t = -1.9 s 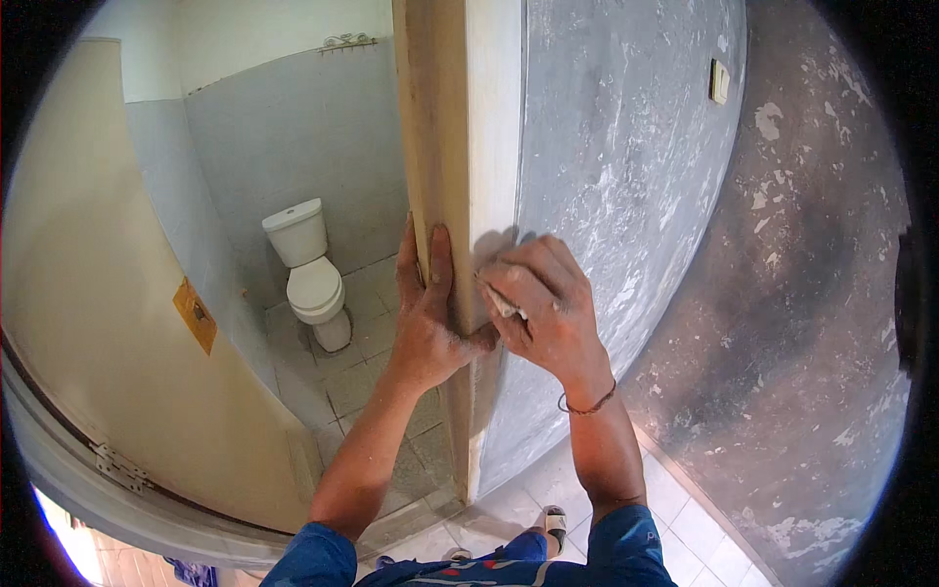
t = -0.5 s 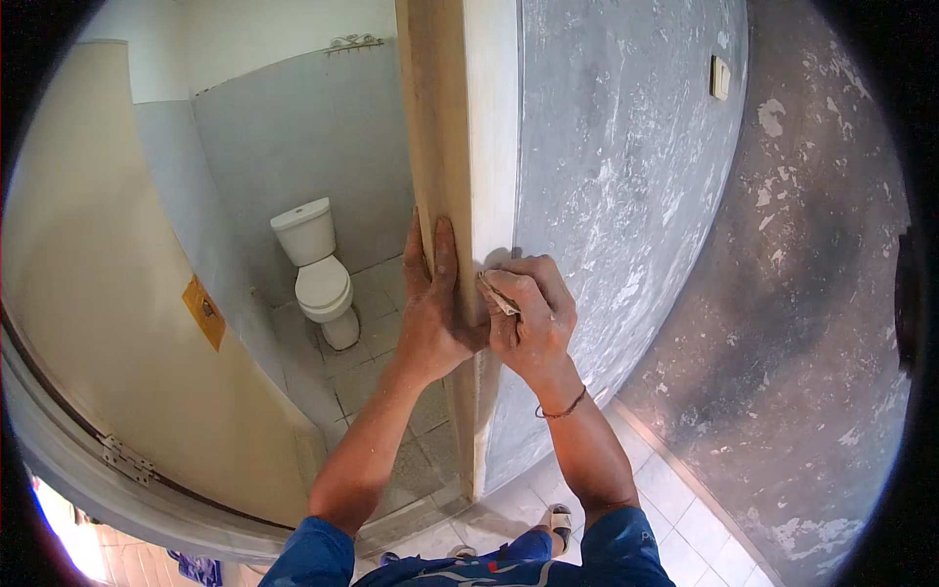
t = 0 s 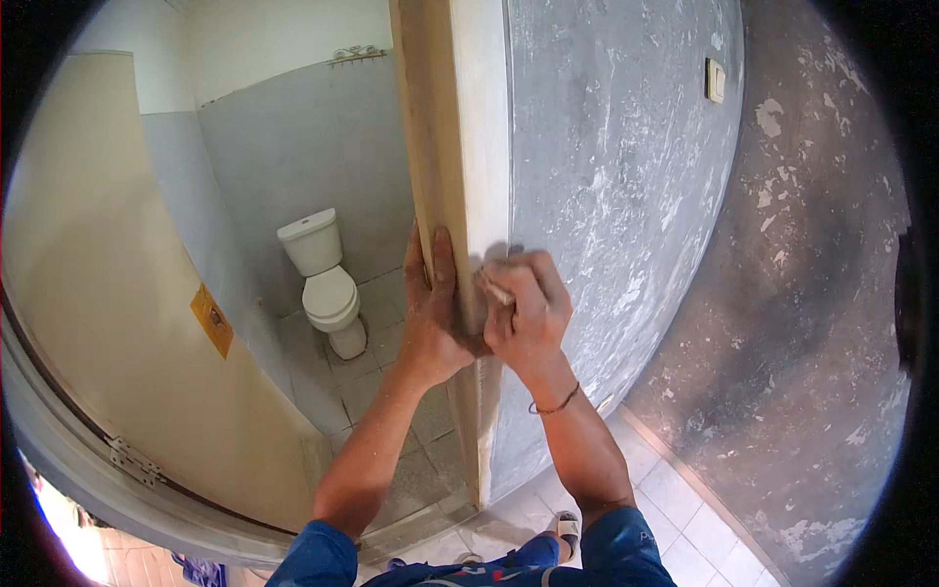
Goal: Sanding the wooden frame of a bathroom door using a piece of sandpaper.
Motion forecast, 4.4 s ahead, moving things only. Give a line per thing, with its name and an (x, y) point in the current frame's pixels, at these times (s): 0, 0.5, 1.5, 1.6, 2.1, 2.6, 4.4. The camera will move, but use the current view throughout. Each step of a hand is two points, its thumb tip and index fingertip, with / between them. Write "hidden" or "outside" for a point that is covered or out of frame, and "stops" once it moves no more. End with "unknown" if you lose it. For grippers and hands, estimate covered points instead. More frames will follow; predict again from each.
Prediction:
folded piece of sandpaper: (496, 289) (560, 339) (565, 377) (554, 370) (499, 301) (490, 122) (526, 411)
left hand: (496, 329)/(431, 228) (485, 324)/(426, 219) (470, 467)/(488, 426) (450, 396)/(459, 345) (446, 257)/(432, 195) (510, 304)/(437, 199) (502, 310)/(459, 246)
right hand: (501, 276)/(491, 261) (533, 340)/(537, 330) (554, 376)/(559, 376) (536, 364)/(548, 364) (489, 296)/(504, 292) (474, 139)/(501, 133) (529, 402)/(539, 402)

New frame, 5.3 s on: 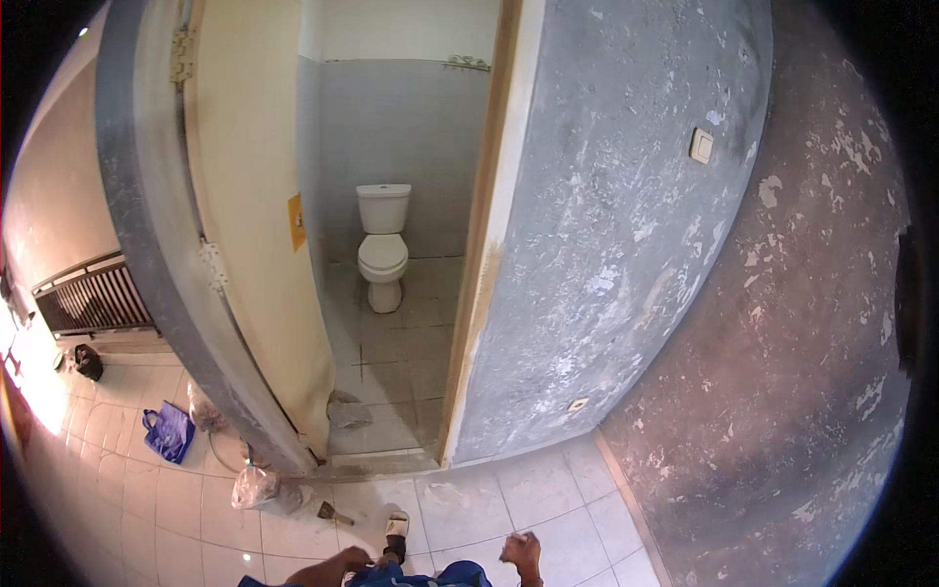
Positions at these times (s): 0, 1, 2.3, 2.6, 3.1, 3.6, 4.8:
left hand: (368, 569)/(370, 564) outside outside outside outside outside (136, 152)/(114, 123)
right hand: (502, 546)/(513, 548) (308, 559)/(315, 556) (396, 573)/(399, 573) outside/(398, 583) (407, 585)/(413, 583) (395, 586)/(401, 586) (164, 116)/(168, 115)

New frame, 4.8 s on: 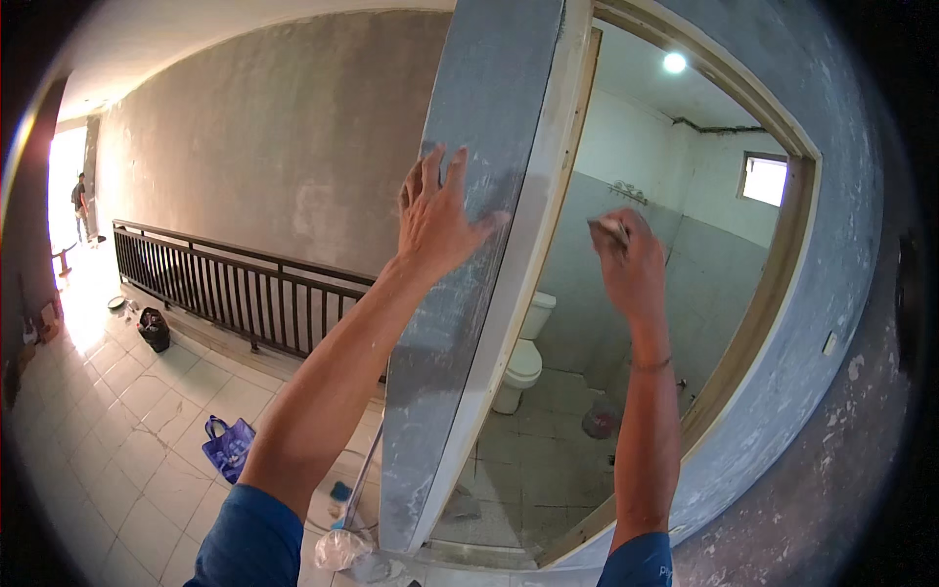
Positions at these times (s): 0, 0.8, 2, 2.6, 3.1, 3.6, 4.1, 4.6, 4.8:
folded piece of sandpaper: (607, 230) (562, 132) (556, 138) (577, 92) (579, 92) (575, 112) (565, 150) (569, 133) (582, 89)
left hand: (494, 221)/(460, 155) (543, 211)/(523, 136) (545, 180)/(524, 105) (542, 181)/(521, 103) (536, 178)/(512, 98) (532, 175)/(505, 99) unknown
right hand: (596, 227)/(604, 232) (556, 142)/(559, 131) (562, 134)/(564, 123) (567, 95)/(575, 93) (572, 109)/(575, 98) (566, 129)/(571, 119) (561, 144)/(568, 140) (569, 130)/(575, 127) (582, 98)/(586, 96)

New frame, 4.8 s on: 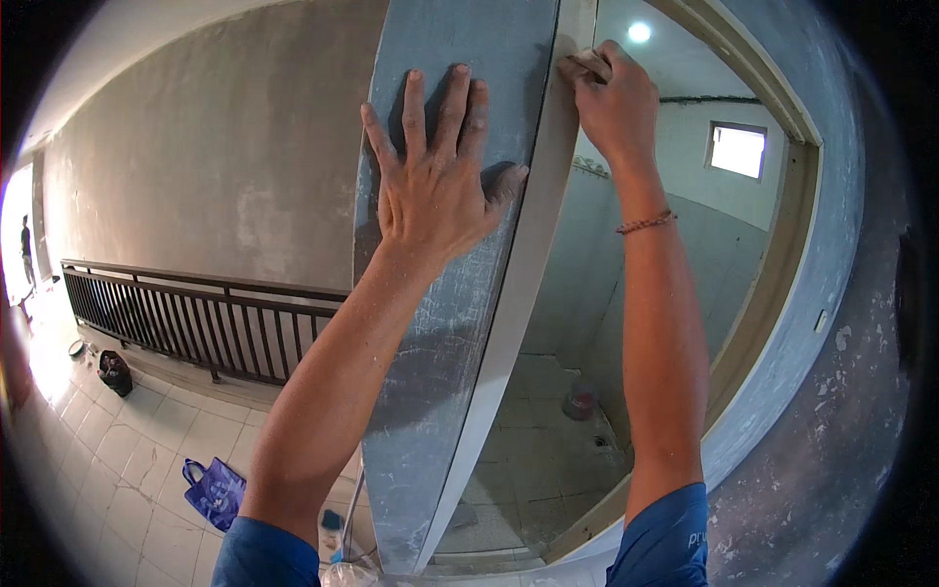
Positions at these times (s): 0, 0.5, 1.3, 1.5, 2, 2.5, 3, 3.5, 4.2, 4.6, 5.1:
folded piece of sandpaper: (588, 63) (557, 90) (542, 158) (546, 120) (540, 132) (539, 143) (550, 119) (536, 171) (541, 171) (542, 147) (537, 142)
right hand: (589, 75)/(593, 72) (565, 102)/(558, 72) (557, 186)/(555, 144) (560, 155)/(554, 117) (556, 171)/(548, 129) (555, 165)/(552, 129) (560, 159)/(558, 126) (541, 200)/(542, 161) (555, 204)/(550, 178) (564, 170)/(552, 142) (558, 160)/(548, 142)

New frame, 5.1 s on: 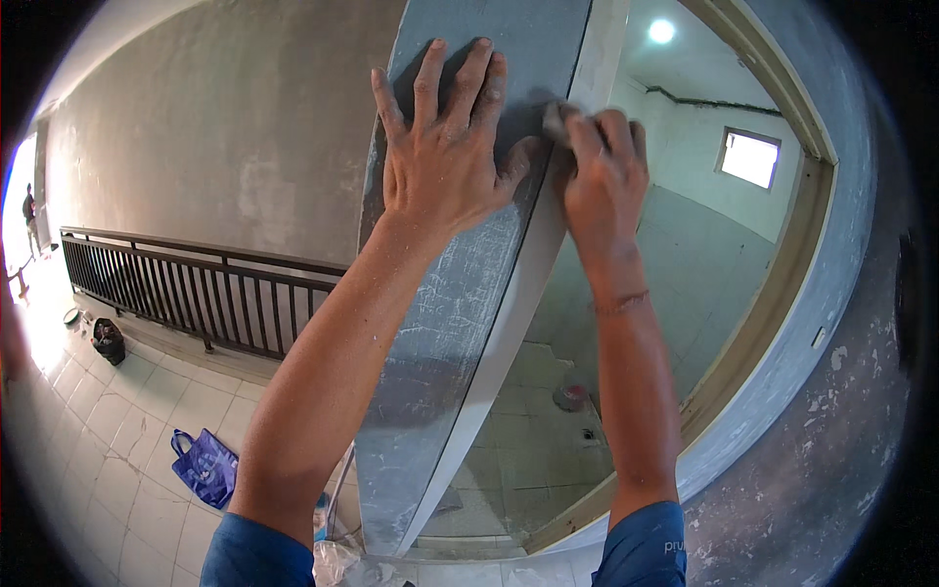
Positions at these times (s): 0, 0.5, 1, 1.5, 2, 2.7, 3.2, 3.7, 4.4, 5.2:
folded piece of sandpaper: (558, 122) (577, 97) (570, 97) (569, 126) (563, 119) (560, 123) (580, 90) (568, 137) (582, 131) (583, 107)
right hand: (578, 142)/(569, 123) (592, 121)/(578, 98) (588, 127)/(578, 108) (583, 149)/(576, 125) (581, 146)/(573, 129) (585, 139)/(576, 120) (597, 122)/(586, 101) (598, 148)/(583, 126) (602, 144)/(590, 130) (598, 131)/(599, 124)

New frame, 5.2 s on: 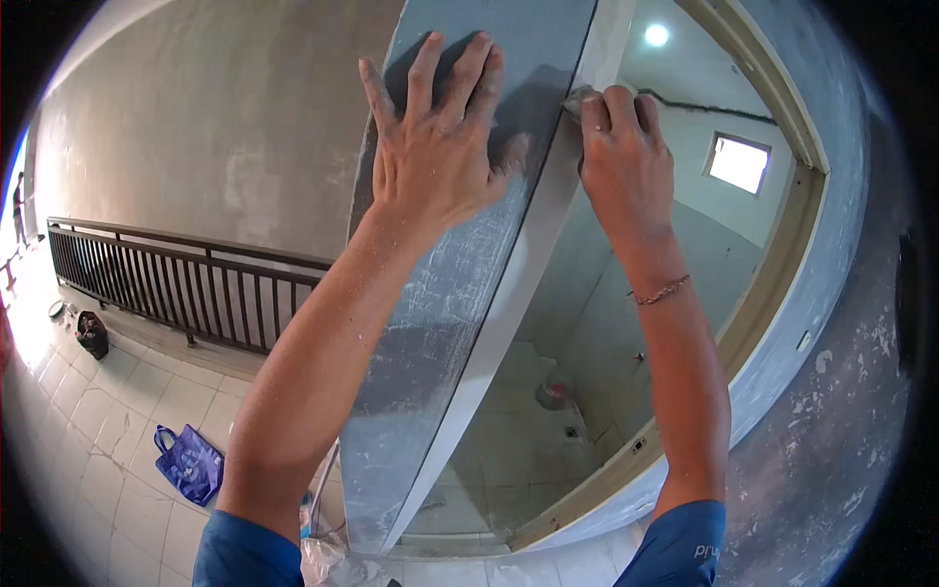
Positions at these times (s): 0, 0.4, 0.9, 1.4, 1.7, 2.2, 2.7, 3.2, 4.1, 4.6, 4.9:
folded piece of sandpaper: (578, 103) (558, 119) (570, 88) (567, 93) (583, 52) (567, 110) (602, 49) (569, 98) (536, 237) (423, 528) (419, 539)
left hand: (510, 138)/(495, 56) (507, 138)/(493, 54) (516, 161)/(503, 83) (510, 163)/(498, 89) (507, 162)/(500, 85) (560, 204)/(545, 122) (556, 200)/(529, 104) (545, 198)/(516, 106) (450, 263)/(458, 193) (432, 544)/(424, 513) (420, 545)/(415, 522)
right hand: (593, 127)/(594, 120) (575, 137)/(577, 130) (577, 121)/(580, 106) (578, 116)/(572, 97) (594, 87)/(586, 64) (591, 115)/(576, 91) (611, 63)/(597, 38) (590, 118)/(578, 95) (544, 252)/(543, 232) (431, 520)/(427, 526) (430, 531)/(423, 533)

